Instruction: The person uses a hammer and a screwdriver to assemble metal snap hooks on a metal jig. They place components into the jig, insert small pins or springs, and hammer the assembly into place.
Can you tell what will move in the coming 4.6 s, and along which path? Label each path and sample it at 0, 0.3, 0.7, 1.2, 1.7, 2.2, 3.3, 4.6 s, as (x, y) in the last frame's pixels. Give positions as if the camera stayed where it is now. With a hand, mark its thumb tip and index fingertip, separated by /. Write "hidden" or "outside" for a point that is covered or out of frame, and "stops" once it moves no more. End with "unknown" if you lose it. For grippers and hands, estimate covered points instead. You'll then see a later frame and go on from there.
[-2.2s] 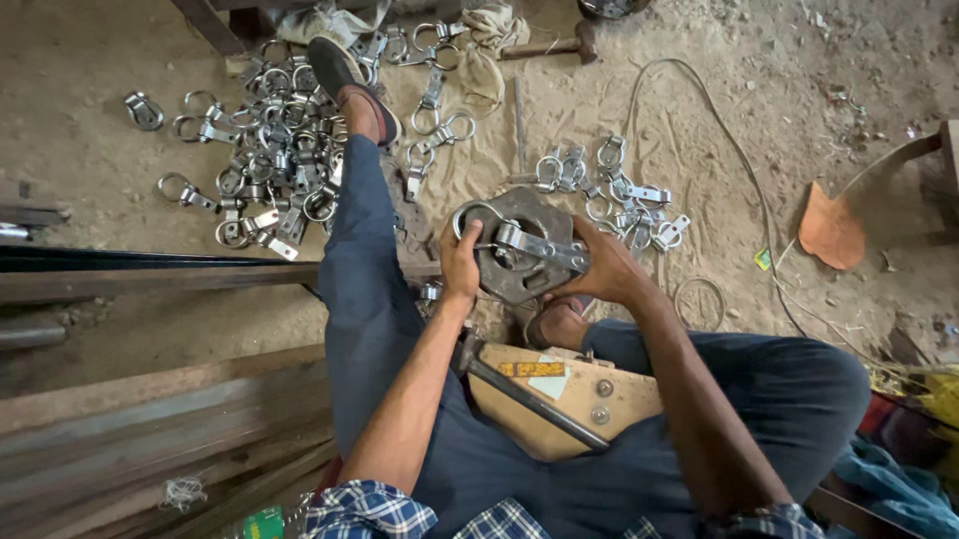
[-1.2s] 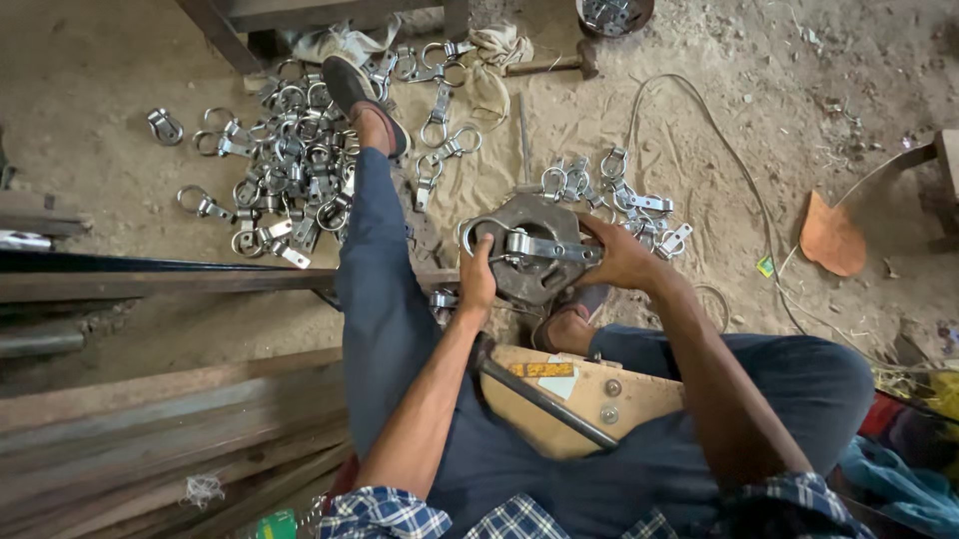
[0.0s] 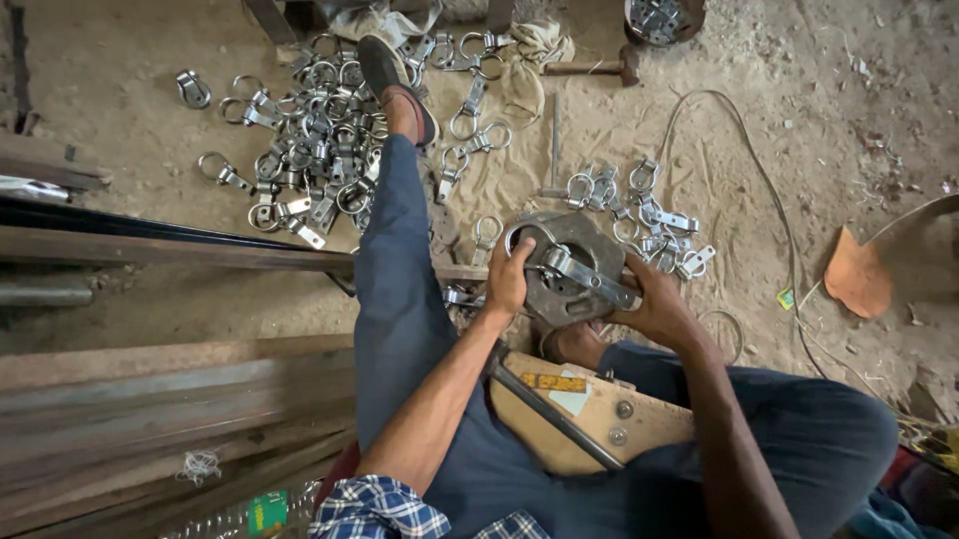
flat yellow blade strip: (553, 382) (553, 382) (553, 382) (553, 382) (553, 382) (553, 382) (543, 371) (609, 301)
left hand: (529, 238)/(529, 223) (523, 236)/(511, 217) (522, 235)/(520, 221) (525, 230)/(527, 218) (525, 226)/(531, 219) (535, 253)/(488, 217) (553, 264)/(530, 218) (542, 279)/(548, 230)
right hand: (603, 317)/(611, 251) (617, 290)/(616, 225) (599, 285)/(616, 211) (601, 266)/(621, 230) (599, 265)/(599, 256) (616, 261)/(631, 243) (562, 392)/(556, 365) (624, 309)/(631, 241)

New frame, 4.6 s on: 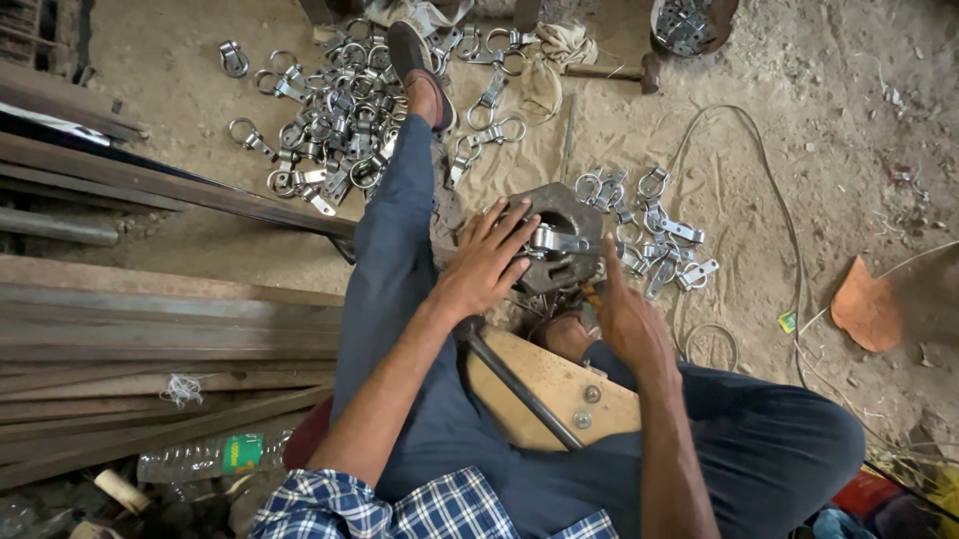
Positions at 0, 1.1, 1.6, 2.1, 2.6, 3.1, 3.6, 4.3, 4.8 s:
flat yellow blade strip: (592, 295) (619, 267) (604, 250) (586, 229) (577, 231) (652, 230) (609, 212) hidden hidden
left hand: (527, 264)/(537, 218) (523, 247)/(506, 204) (528, 263)/(523, 205) (543, 262)/(543, 216) stops
right hand: (604, 303)/(616, 237) (614, 275)/(624, 263) (587, 274)/(593, 262) (583, 240)/(581, 225) (570, 243)/(572, 232) (646, 224)/(653, 214) (610, 227)/(602, 212) (558, 239)/(555, 226) (579, 238)/(577, 224)

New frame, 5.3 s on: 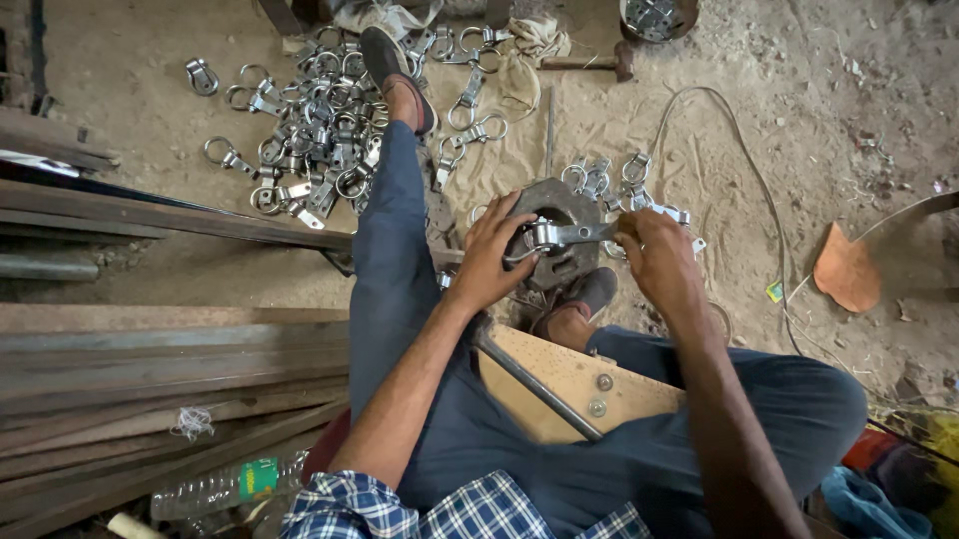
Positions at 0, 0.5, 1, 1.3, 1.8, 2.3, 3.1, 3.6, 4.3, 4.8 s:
steel snap hook with ring: (553, 235) (553, 237) (562, 239) (565, 252) stops
flat yellow blade strip: hidden (635, 247) (631, 289) (617, 274) (620, 282) (640, 282) (669, 281) (674, 284) (666, 286) (678, 280)
small pale grey sheet: hidden hidden (603, 292) (588, 282) (591, 285) (570, 268) hidden hidden hidden hidden
left hand: (534, 261)/(531, 217) (533, 261)/(531, 218) (551, 275)/(548, 225) (585, 322)/(593, 272) (582, 318)/(595, 283) (569, 283)/(571, 256) (528, 371)/(540, 361) (492, 433)/(501, 426) (486, 433)/(503, 426) (390, 307)/(387, 297)
right hand: (620, 236)/(621, 228) (628, 247)/(633, 239) (626, 296)/(639, 268) (617, 277)/(625, 255) (612, 283)/(620, 262) (633, 278)/(639, 264) (657, 279)/(667, 262) (661, 285)/(671, 267) (654, 287)/(662, 270) (668, 280)/(678, 263)

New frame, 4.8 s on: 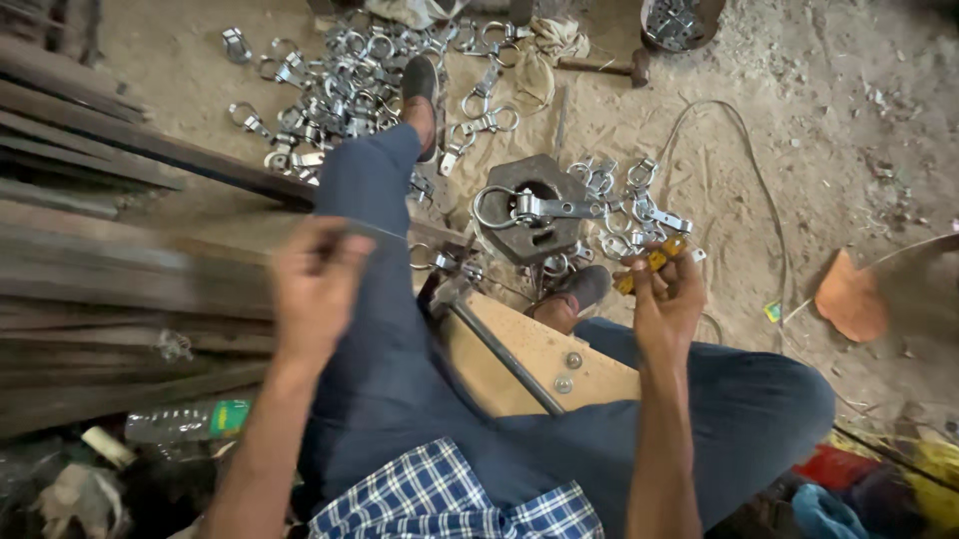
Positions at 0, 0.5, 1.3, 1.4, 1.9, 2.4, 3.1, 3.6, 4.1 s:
flat yellow blade strip: (649, 265) (661, 258) (664, 257) (656, 254) (617, 278) hidden hidden hidden hidden
small pale grey sheet: hidden hidden hidden hidden hidden (472, 259) (519, 278) (510, 270) (512, 270)
left hand: (364, 246)/(364, 239) (342, 343)/(339, 333) (351, 381)/(344, 365) (352, 378)/(344, 361) (400, 285)/(389, 266) (490, 279)/(472, 241) (539, 301)/(524, 256) (537, 293)/(522, 248) (540, 292)/(524, 248)
right hand: (639, 264)/(651, 248) (646, 258)/(658, 238) (648, 258)/(658, 241) (639, 256)/(654, 236) (597, 287)/(632, 263) (619, 287)/(607, 286) (581, 309)/(596, 270) (582, 287)/(586, 268) (577, 292)/(577, 273)

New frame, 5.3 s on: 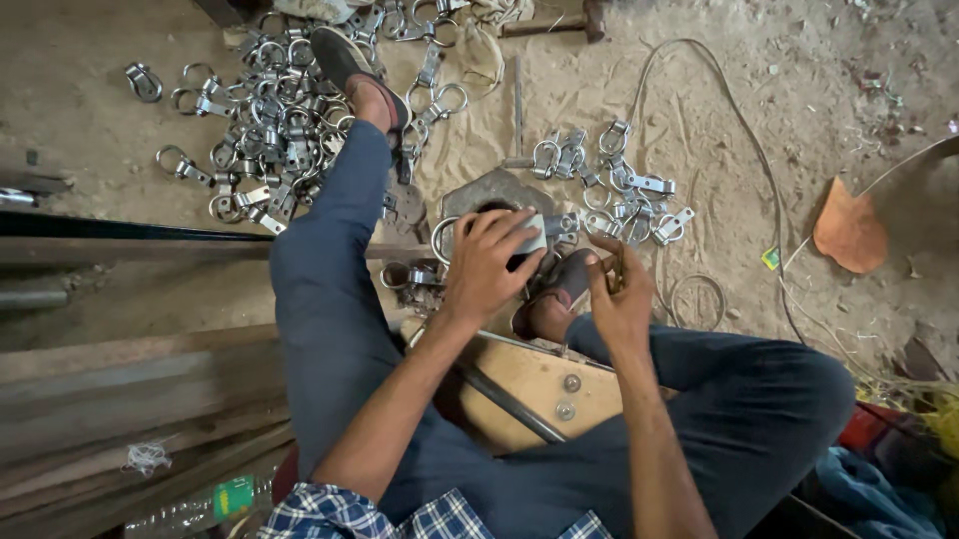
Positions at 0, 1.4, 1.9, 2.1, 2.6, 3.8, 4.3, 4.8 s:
flat yellow blade strip: hidden hidden (551, 231) (556, 235) hidden (579, 278) stops
right hand: (592, 258)/(595, 240) (555, 238)/(563, 231) (552, 235)/(559, 228) (557, 239)/(566, 233) (605, 294)/(608, 285) (580, 279)/(583, 264) stops

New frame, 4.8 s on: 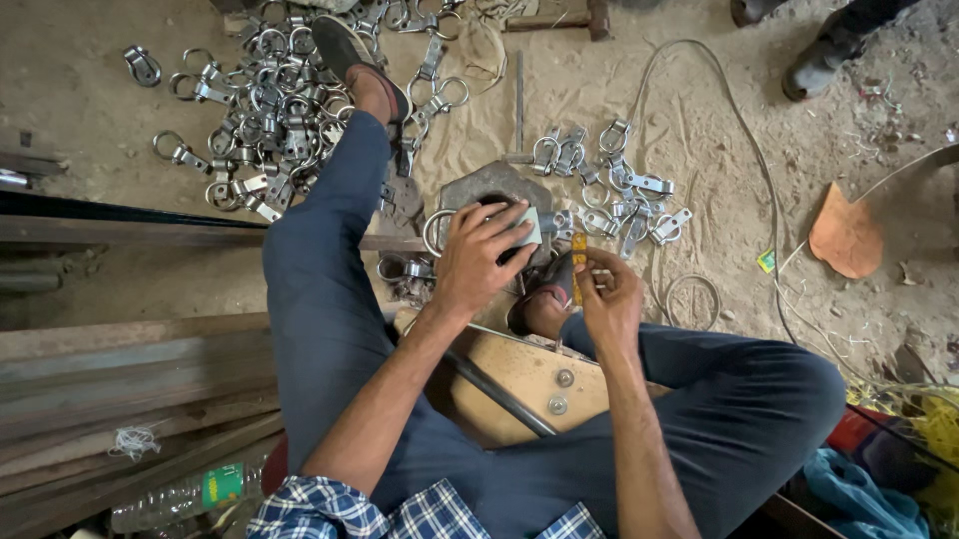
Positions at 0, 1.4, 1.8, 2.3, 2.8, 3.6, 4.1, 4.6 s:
flat yellow blade strip: (578, 268) (542, 226) (544, 228) (539, 217) (548, 228) (542, 219) (539, 203) hidden
right hand: (579, 269)/(584, 253) (543, 228)/(547, 217) (542, 232)/(547, 223) (544, 223)/(550, 217) (549, 230)/(553, 225) (546, 231)/(549, 220) (544, 218)/(552, 214) (552, 263)/(557, 253)

